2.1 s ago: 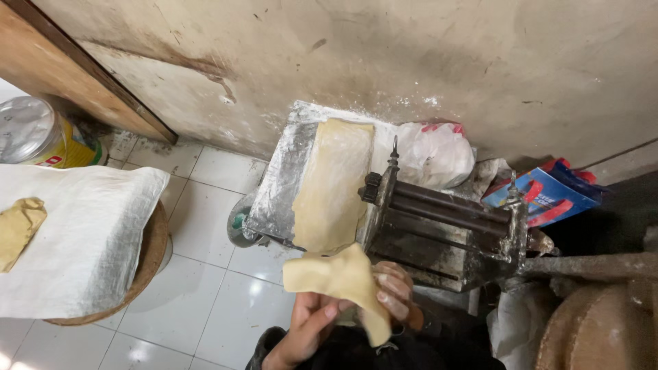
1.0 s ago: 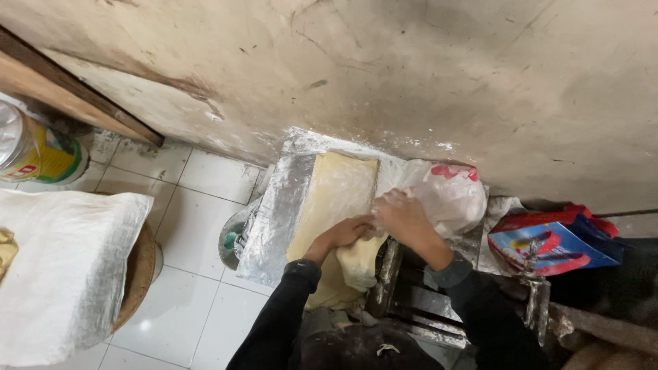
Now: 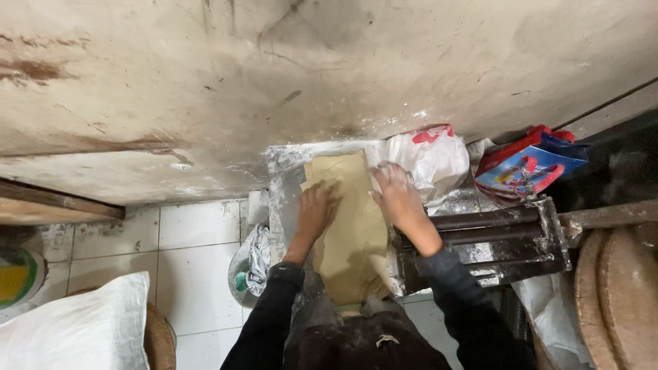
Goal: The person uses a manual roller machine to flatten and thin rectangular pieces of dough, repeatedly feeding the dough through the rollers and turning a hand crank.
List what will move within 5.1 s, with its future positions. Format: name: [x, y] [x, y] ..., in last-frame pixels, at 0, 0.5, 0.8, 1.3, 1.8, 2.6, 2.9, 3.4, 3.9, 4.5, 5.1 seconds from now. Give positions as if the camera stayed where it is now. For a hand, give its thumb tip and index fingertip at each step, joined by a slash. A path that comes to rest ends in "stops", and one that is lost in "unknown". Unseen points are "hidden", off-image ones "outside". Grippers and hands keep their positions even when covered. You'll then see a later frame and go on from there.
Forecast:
left hand: [336, 202]/[330, 184] [321, 186]/[306, 171] [329, 185]/[325, 172] [338, 166]/[334, 157] [349, 178]/[345, 161] [351, 274]/[352, 262] [262, 314]/[261, 305] [287, 329]/[287, 330] [260, 315]/[259, 314] [249, 327]/[247, 326] [249, 325]/[248, 326]
right hand: [373, 193]/[372, 170] [363, 266]/[379, 247] [369, 261]/[391, 249] [378, 267]/[382, 264] [445, 240]/[438, 228] [398, 212]/[399, 202] [405, 208]/[404, 196] [426, 128]/[423, 125] [367, 189]/[363, 178] [352, 216]/[363, 211] [327, 183]/[330, 167]

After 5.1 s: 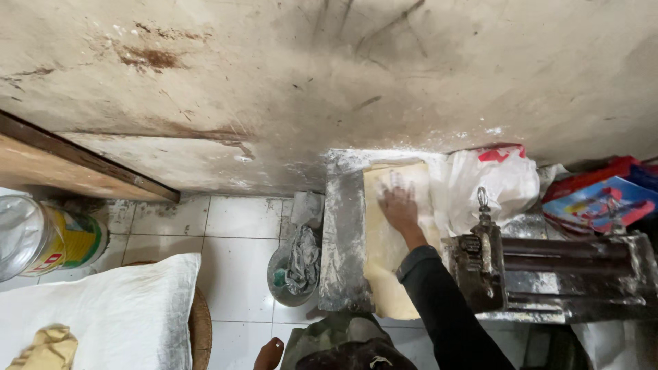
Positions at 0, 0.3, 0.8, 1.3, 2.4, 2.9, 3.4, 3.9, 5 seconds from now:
folded yellow dough piece: [46, 351] [46, 351] [46, 351] [46, 351] outside outside outside outside outside
left hand: [291, 330]/[289, 331] [297, 331]/[295, 331] [303, 350]/[303, 349] [211, 361]/[193, 354] outside outside outside outside outside
right hand: [379, 200]/[384, 184] [389, 250]/[398, 240] [397, 314]/[401, 294] outside outside outside outside [171, 369]/[175, 357] outside

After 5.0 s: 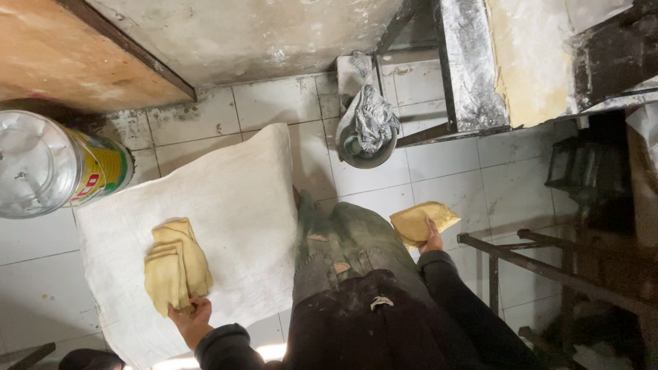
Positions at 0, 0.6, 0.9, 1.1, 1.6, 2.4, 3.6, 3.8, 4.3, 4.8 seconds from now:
folded yellow dough piece: [424, 221] [405, 208] [350, 193] [350, 198] [348, 212] [340, 201] hidden hidden hidden hidden
wide yellow dough piece: [170, 275] [149, 285] [256, 208] [353, 195] [386, 205] [379, 198] [621, 174] outside outside hidden
narrow yellow dough piece: [193, 257] [193, 257] [193, 257] [193, 257] [182, 256] [163, 238] [644, 214] [654, 202] outside [638, 97]
left hand: [163, 298]/[181, 290] [147, 287]/[145, 302] [267, 233]/[248, 232] [345, 240]/[345, 236] [209, 248]/[183, 261] [150, 252]/[134, 260] [622, 250]/[647, 227] [627, 204]/[651, 157] [639, 146]/[654, 105] [617, 110]/[600, 102]
right hand: [431, 210]/[421, 206] [402, 206]/[402, 205] [352, 199]/[346, 188] [341, 197]/[332, 181] [375, 196]/[365, 183] [367, 192]/[356, 181] [561, 200]/[542, 187] [589, 188]/[570, 177] outside/[642, 110] [642, 74]/[635, 71]

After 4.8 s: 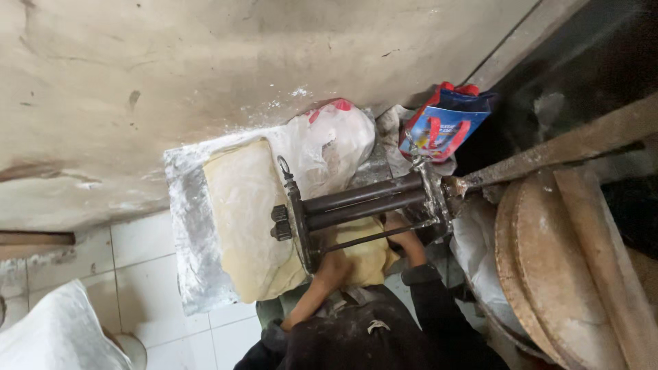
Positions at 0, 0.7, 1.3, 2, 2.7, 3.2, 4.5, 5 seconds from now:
narrow yellow dough piece: [360, 250] [365, 243] [359, 241] [358, 244] [357, 242] [355, 241] [396, 247] [375, 166]
left hand: [352, 261]/[343, 252] [346, 263]/[340, 271] [345, 260]/[336, 257] [338, 241]/[340, 238] [349, 233]/[356, 228] [344, 221]/[351, 215] [379, 248]/[388, 230] [350, 161]/[352, 148]
right hand: [375, 218]/[379, 209] [384, 231]/[386, 226] [375, 232]/[373, 230] [369, 258]/[376, 230] [373, 247]/[367, 237] [371, 253]/[365, 242] [463, 233]/[453, 224] [434, 192]/[442, 186]

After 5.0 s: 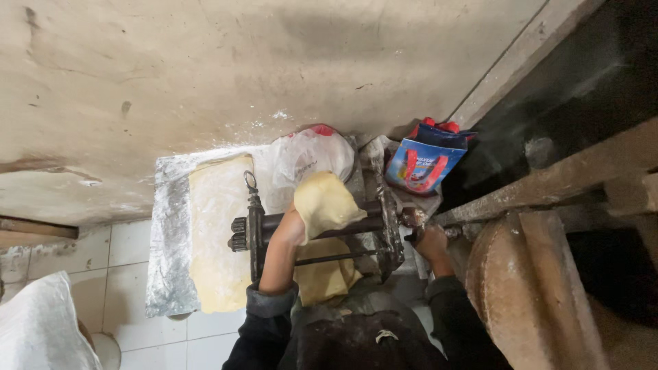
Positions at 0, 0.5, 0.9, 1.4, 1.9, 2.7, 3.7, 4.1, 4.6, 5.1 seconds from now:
narrow yellow dough piece: [325, 203] [316, 196] [332, 246] [329, 250] [331, 242] [331, 243] [330, 251] [343, 245] [333, 249] [326, 243]
metal hand crank: [424, 236] [470, 270] [464, 180] [408, 177] [405, 183] [407, 187] [474, 245] [438, 234] [439, 159] [418, 221]
left hand: [314, 195]/[321, 182] [310, 187]/[312, 174] [328, 263]/[332, 254] [297, 293]/[311, 287] [296, 216]/[312, 203] [303, 209]/[310, 210] [306, 211]/[315, 205] [311, 211]/[321, 203] [309, 218]/[321, 207] [309, 241]/[321, 229]
right hand: [408, 236]/[419, 231] [443, 266]/[457, 267] [446, 169]/[454, 177] [402, 174]/[398, 171] [402, 183]/[396, 182] [404, 192]/[393, 189] [447, 249]/[459, 241] [418, 230]/[426, 229] [426, 160]/[429, 168] [405, 221]/[408, 225]

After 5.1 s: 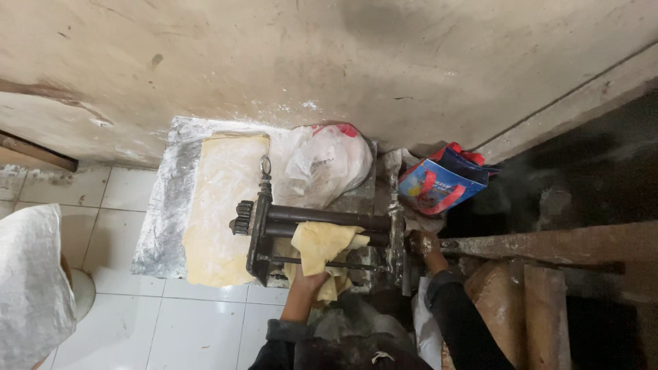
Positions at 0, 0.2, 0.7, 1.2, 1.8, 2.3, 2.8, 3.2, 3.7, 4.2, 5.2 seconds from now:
narrow yellow dough piece: [325, 245] [324, 244] [326, 252] [334, 240] [335, 239] [340, 238] [340, 210] [342, 227] [338, 222] [328, 228] [323, 250]
metal hand crank: [422, 245] [421, 224] [472, 201] [477, 210] [477, 206] [478, 206] [479, 208] [474, 201] [427, 245] [489, 272] [469, 192]
left hand: [308, 239]/[324, 230] [299, 246]/[317, 235] [293, 265]/[306, 254] [330, 258]/[305, 253] [318, 250]/[301, 249] [322, 247]/[315, 250] [316, 195]/[323, 191] [328, 274]/[324, 258] [324, 247]/[312, 234] [319, 248]/[321, 245] [320, 287]/[321, 274]
right hand: [409, 241]/[410, 246] [413, 215]/[415, 219] [460, 179]/[466, 195] [468, 189]/[469, 201] [468, 190]/[466, 195] [468, 187]/[473, 200] [469, 188]/[471, 199] [463, 185]/[467, 194] [416, 242]/[422, 246] [474, 246]/[477, 260] [454, 188]/[455, 186]

